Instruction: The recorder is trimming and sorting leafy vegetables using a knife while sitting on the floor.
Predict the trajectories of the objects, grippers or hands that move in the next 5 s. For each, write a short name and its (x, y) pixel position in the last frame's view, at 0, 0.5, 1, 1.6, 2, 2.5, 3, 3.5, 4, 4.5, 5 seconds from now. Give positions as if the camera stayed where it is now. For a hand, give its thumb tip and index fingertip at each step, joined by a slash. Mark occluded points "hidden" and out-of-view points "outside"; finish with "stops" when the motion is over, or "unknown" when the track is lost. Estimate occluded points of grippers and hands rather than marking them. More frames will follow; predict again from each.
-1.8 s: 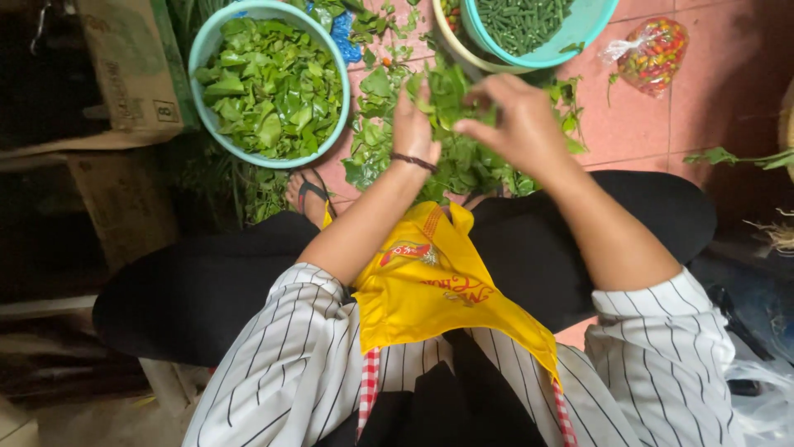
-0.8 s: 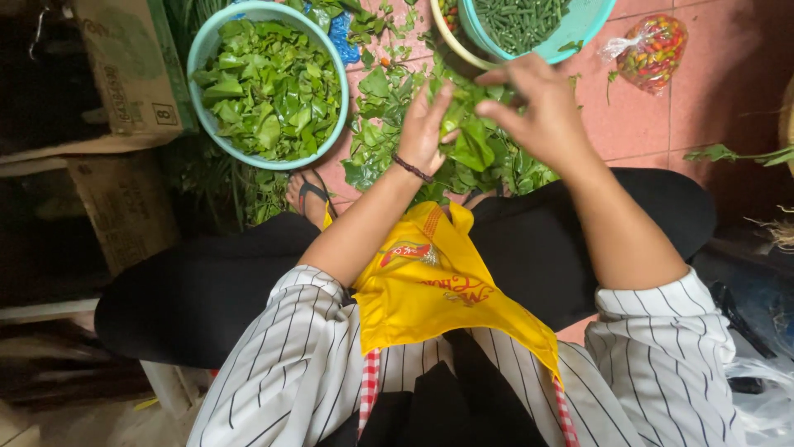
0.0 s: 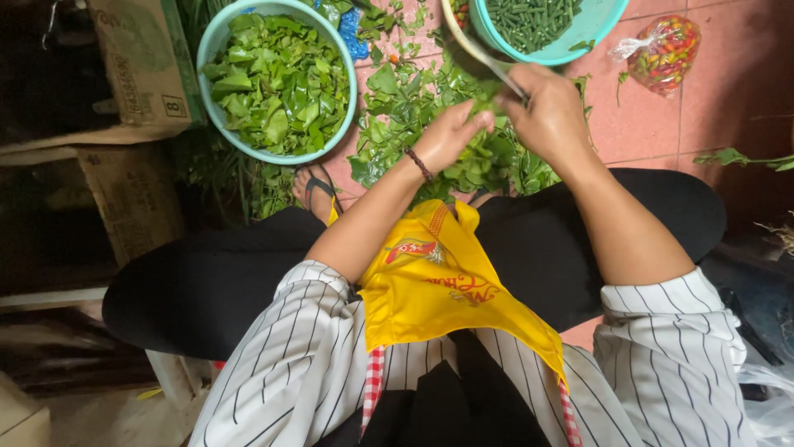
kitchen knife: (494, 68) (501, 55) (477, 68) (486, 86) (501, 113) (577, 68) (562, 48) (554, 70) (541, 77) (540, 85) (544, 96)
leafy green sprig: (481, 118) (436, 104) (456, 113) (481, 114) (489, 137) hidden hidden hidden hidden hidden hidden
handful of green leaves: hidden hidden hidden hidden hidden hidden hidden hidden hidden (404, 49) (382, 74)
left hand: (489, 121)/(487, 129) (432, 73)/(441, 84) (460, 98)/(444, 83) (470, 105)/(472, 88) (496, 151)/(485, 145) (304, 92)/(258, 50) (437, 148)/(447, 136) (387, 65)/(381, 58) (381, 79)/(382, 66) (410, 59)/(414, 54) (390, 80)/(388, 77)
right hand: (507, 104)/(509, 96) (479, 114)/(485, 103) (469, 113)/(489, 100) (497, 120)/(508, 121) (521, 127)/(514, 117) (567, 104)/(576, 95) (556, 88)/(573, 85) (550, 98)/(561, 87) (547, 110)/(564, 99) (550, 117)/(565, 102) (556, 127)/(566, 107)

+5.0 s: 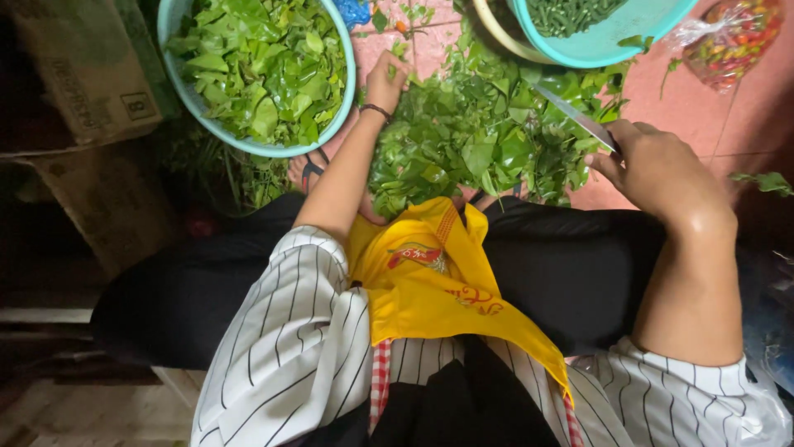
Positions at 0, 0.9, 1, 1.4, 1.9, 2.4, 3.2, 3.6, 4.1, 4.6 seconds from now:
kitchen knife: (583, 120) (512, 95) (513, 118) (511, 170) (548, 174) (550, 165) (554, 145) (553, 93) (525, 79) (551, 106)
handful of green leaves: (397, 62) (510, 137) (507, 143) (516, 168) hidden hidden hidden hidden hidden hidden
sprig with broad green leaves: hidden hidden hidden hidden hidden hidden (450, 27) (479, 101) (471, 90) (272, 16)
left hand: (407, 70)/(404, 66) (502, 138)/(496, 125) (504, 143)/(504, 126) (521, 168)/(517, 168) (407, 58)/(409, 53) (459, 77)/(457, 46) (453, 32)/(448, 23) (473, 94)/(490, 80) (475, 88)/(479, 73) (290, 29)/(269, 19)
right hand: (594, 160)/(608, 135) (524, 163)/(535, 130) (518, 164)/(531, 136) (526, 189)/(535, 180) (562, 196)/(557, 182) (565, 192)/(563, 165) (571, 177)/(576, 150) (553, 136)/(567, 125) (514, 133)/(533, 136) (563, 152)/(579, 155)

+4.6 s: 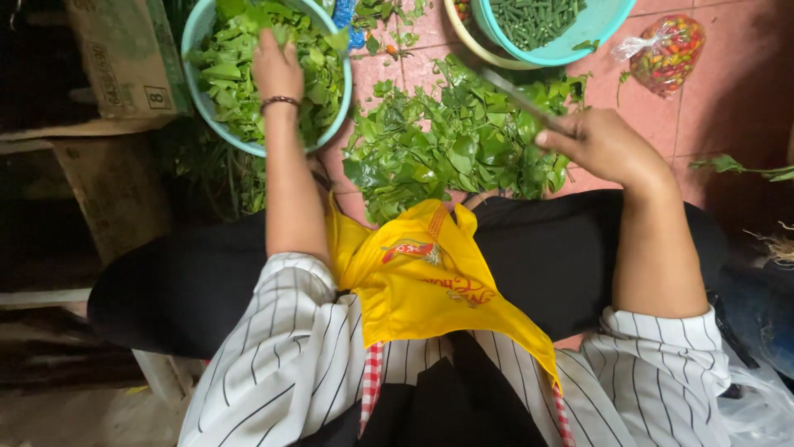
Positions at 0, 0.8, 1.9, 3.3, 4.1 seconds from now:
kitchen knife: (526, 102) (541, 100) (523, 106) (525, 82) (567, 125)
left hand: (291, 43)/(272, 34) (446, 65)/(443, 45) outside (465, 97)/(473, 90) (379, 64)/(379, 69)
right hand: (538, 141)/(553, 146) (550, 130)/(556, 108) (542, 133)/(544, 103) (518, 122)/(518, 118) (564, 145)/(556, 140)

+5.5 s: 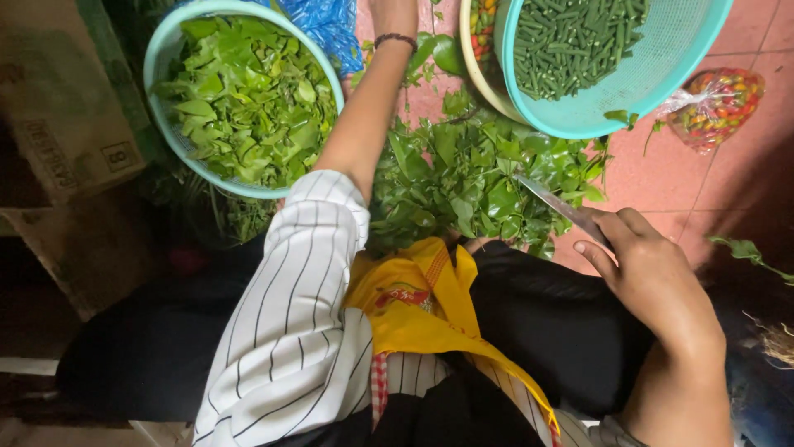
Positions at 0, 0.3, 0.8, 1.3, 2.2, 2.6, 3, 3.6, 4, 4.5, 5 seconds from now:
kitchen knife: (564, 209) (565, 213) (562, 219) (560, 222) (490, 225) (510, 234) (516, 233) (519, 192) (508, 208) (502, 218) (516, 233)
right hand: (581, 246)/(588, 218) (580, 251)/(588, 222) (578, 256)/(587, 223) (576, 260)/(584, 223) (499, 261)/(517, 235) (507, 263)/(523, 248) (530, 265)/(531, 225) (536, 227)/(544, 198) (524, 237)/(531, 210) (523, 250)/(530, 214) (534, 270)/(546, 235)

